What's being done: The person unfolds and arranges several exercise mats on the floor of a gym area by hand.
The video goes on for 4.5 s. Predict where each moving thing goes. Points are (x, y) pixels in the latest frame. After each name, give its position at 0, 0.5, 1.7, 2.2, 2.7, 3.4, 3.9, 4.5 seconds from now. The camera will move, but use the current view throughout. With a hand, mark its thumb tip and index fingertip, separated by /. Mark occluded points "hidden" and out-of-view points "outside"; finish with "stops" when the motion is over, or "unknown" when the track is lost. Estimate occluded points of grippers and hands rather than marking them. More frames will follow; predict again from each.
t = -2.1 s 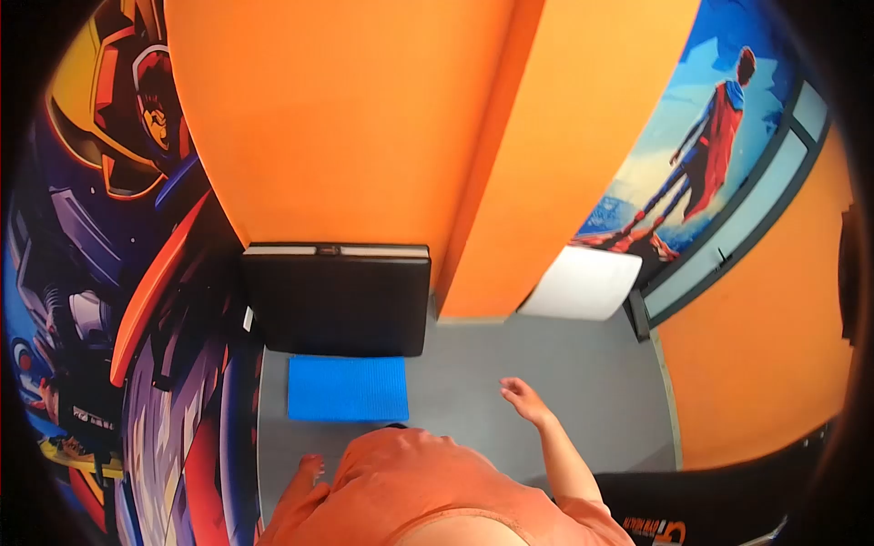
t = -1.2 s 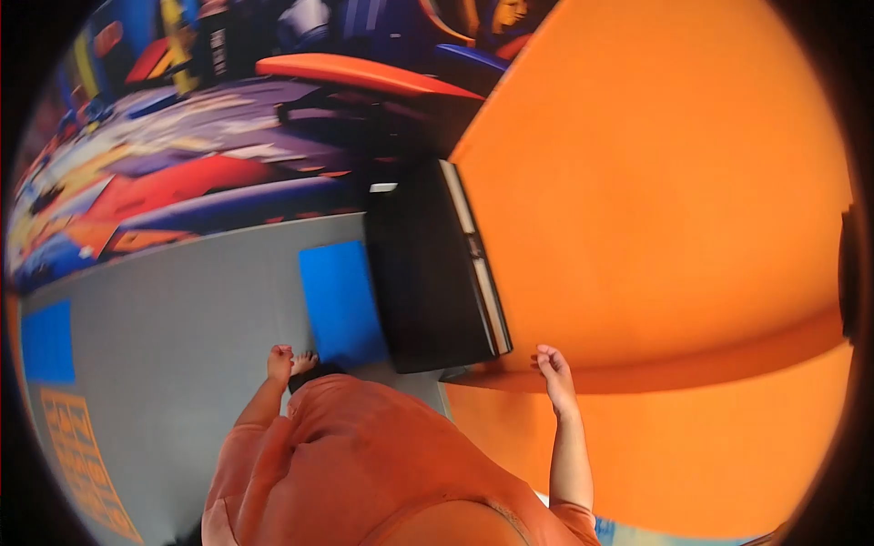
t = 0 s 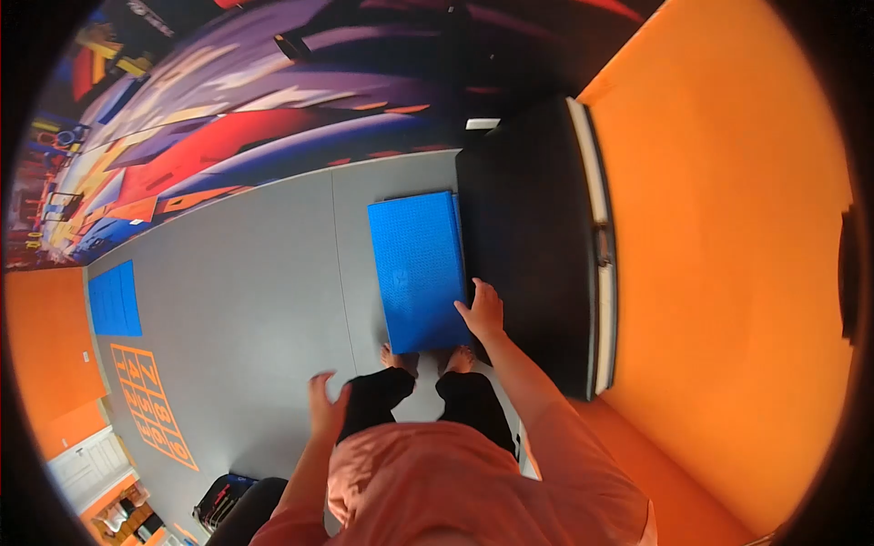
blue folding exercise mat: (419, 272) (418, 261) (343, 419) (180, 540) (174, 532) (123, 468) (109, 434) (74, 409)
left hand: (345, 389)/(331, 373) (402, 267)/(377, 265) (307, 513)/(298, 500) outside outside (153, 508)/(151, 511) (132, 486)/(135, 491) (89, 452)/(95, 468)
right hand: (459, 303)/(479, 279) (429, 282)/(446, 260) (412, 403)/(421, 356) (242, 536)/(219, 463) (202, 522)/(209, 514) (126, 435)/(138, 430) (112, 387)/(120, 383) (70, 351)/(77, 354)

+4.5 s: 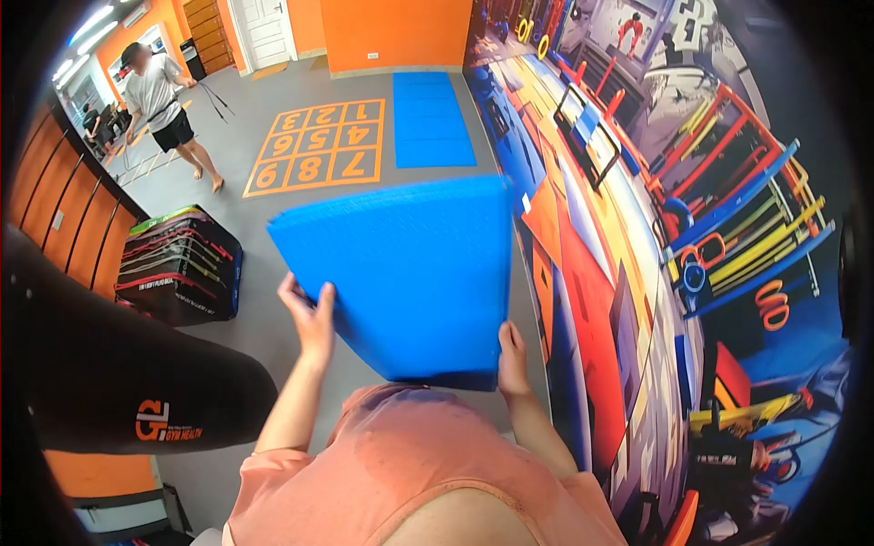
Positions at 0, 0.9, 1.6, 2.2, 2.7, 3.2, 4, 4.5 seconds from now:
blue folding exercise mat: (410, 280) (591, 115) (537, 60) (398, 68) (357, 31) (345, 78) (330, 55) (340, 47)
left hand: (330, 287)/(294, 272) (572, 96)/(575, 80) (510, 70)/(504, 38) (370, 58)/(362, 57) (328, 31)/(326, 37) (310, 86)/(315, 92) (301, 63)/(303, 67) (314, 52)/(315, 56)
right hand: (504, 325)/(493, 323) (593, 186)/(581, 180) (528, 130)/(518, 128) (450, 91)/(447, 92) (418, 62)/(425, 69) (400, 76)/(404, 82) (374, 48)/(385, 56) (379, 43)/(383, 48)

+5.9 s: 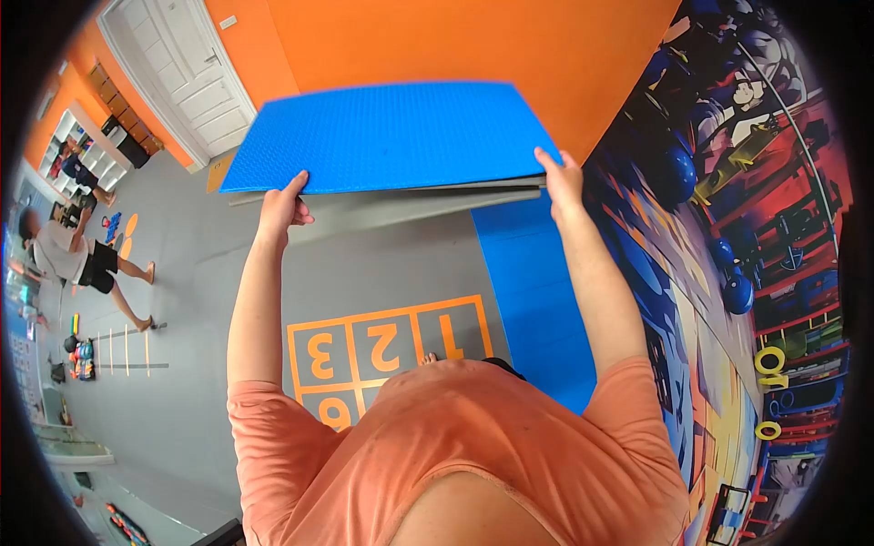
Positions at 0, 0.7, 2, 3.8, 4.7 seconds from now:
blue folding exercise mat: (396, 143) (452, 349) (490, 511) hidden outside
left hand: (305, 174)/(304, 203) (348, 414)/(356, 409) outside unknown
right hand: (538, 150)/(544, 149) (601, 342)/(606, 323) (521, 531)/(521, 528) unknown

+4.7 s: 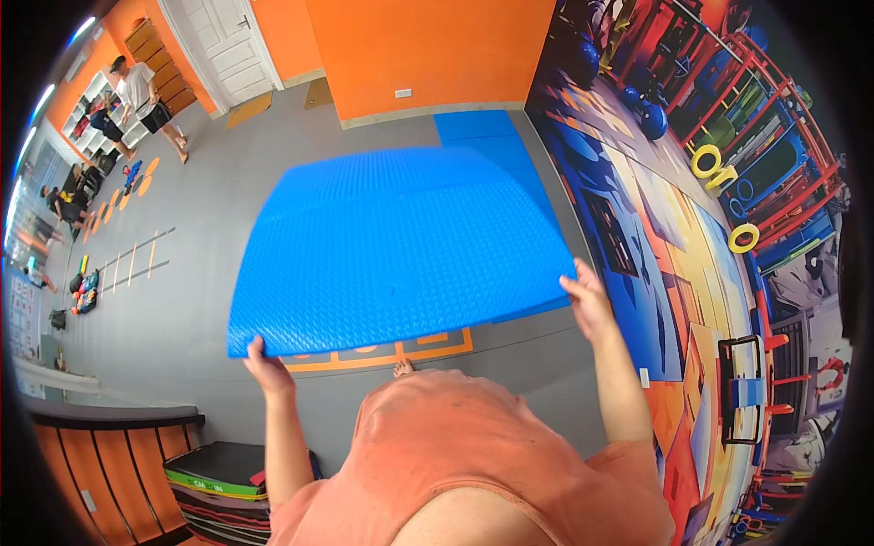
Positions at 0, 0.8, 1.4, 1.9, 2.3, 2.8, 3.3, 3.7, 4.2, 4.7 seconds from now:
blue folding exercise mat: (399, 246) (426, 281) (423, 305) (424, 286) (427, 277) (437, 276) (448, 267) stops
blue folding exercise mat: (503, 153) (503, 153) (503, 153) (503, 153) (503, 153) (508, 260) (522, 252) (525, 251) (521, 242) (521, 242)
left hand: (254, 337)/(250, 320) (362, 398)/(357, 396) (393, 423)/(393, 424) (393, 360)/(389, 360) (394, 345)/(388, 346) (401, 336)/(388, 328) (411, 337)/(399, 324) (418, 340)/(405, 331) stops
right hand: (561, 278)/(557, 258) (521, 372)/(523, 366) (494, 406)/(495, 404) (484, 342)/(487, 333) (481, 325)/(483, 315) (477, 327)/(484, 313) (491, 320)/(500, 309) (500, 322)/(515, 317) stops

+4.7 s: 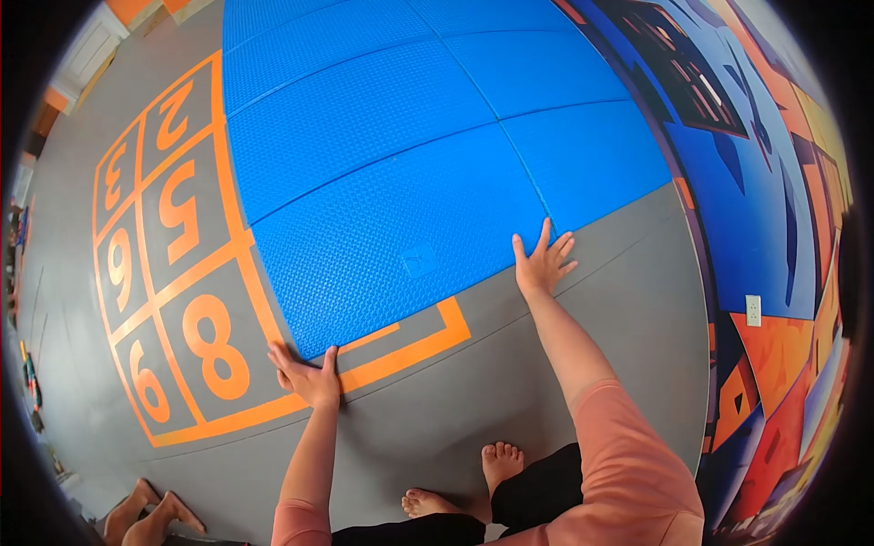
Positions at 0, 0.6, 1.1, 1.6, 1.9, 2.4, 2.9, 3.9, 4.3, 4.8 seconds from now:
blue folding exercise mat: (358, 109) (355, 115) (351, 102) (348, 96) (349, 100) (335, 127) (298, 116) hidden hidden hidden
left hand: (330, 351)/(287, 339) (317, 347)/(286, 335) (318, 347)/(284, 336) (324, 351)/(292, 340) (322, 351)/(291, 341) (321, 351)/(285, 345) (326, 396)/(299, 374) unknown
right hand: (515, 238)/(550, 221) (523, 232)/(552, 218) (528, 228)/(564, 220) (535, 231)/(558, 221) (535, 233)/(556, 222) (526, 234)/(556, 224) outside/(493, 536) unknown

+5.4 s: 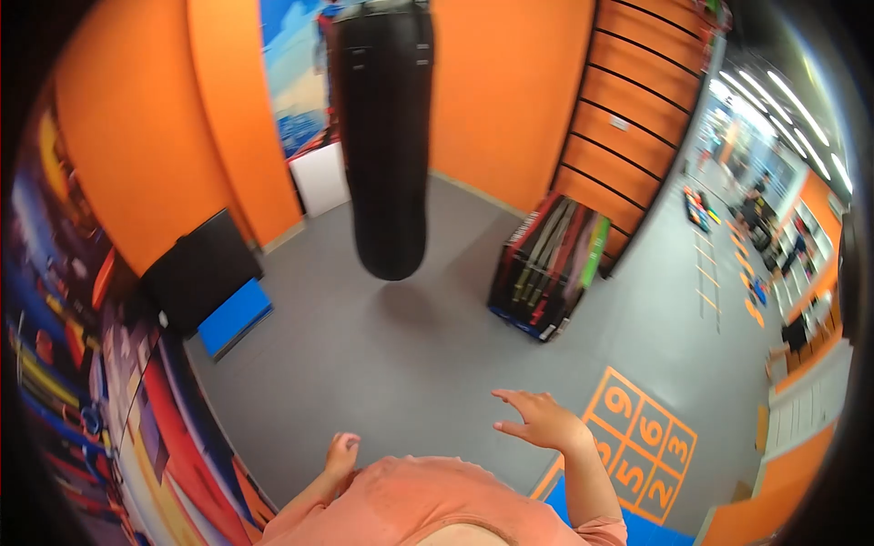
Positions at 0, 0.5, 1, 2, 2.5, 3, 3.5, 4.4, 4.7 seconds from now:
left hand: (355, 445)/(356, 440) (258, 368)/(255, 358) (261, 282)/(259, 278) (251, 196)/(251, 195) (252, 176)/(252, 176) (242, 186)/(243, 188) (210, 194)/(211, 196) (203, 198)/(203, 200) (213, 192)/(213, 194)
right hand: (498, 427)/(499, 397) (319, 346)/(313, 328) (324, 242)/(321, 236) (260, 159)/(255, 157) (262, 149)/(258, 150) (256, 156)/(253, 161) (222, 163)/(219, 167) (190, 174)/(186, 180) (192, 180)/(188, 188)

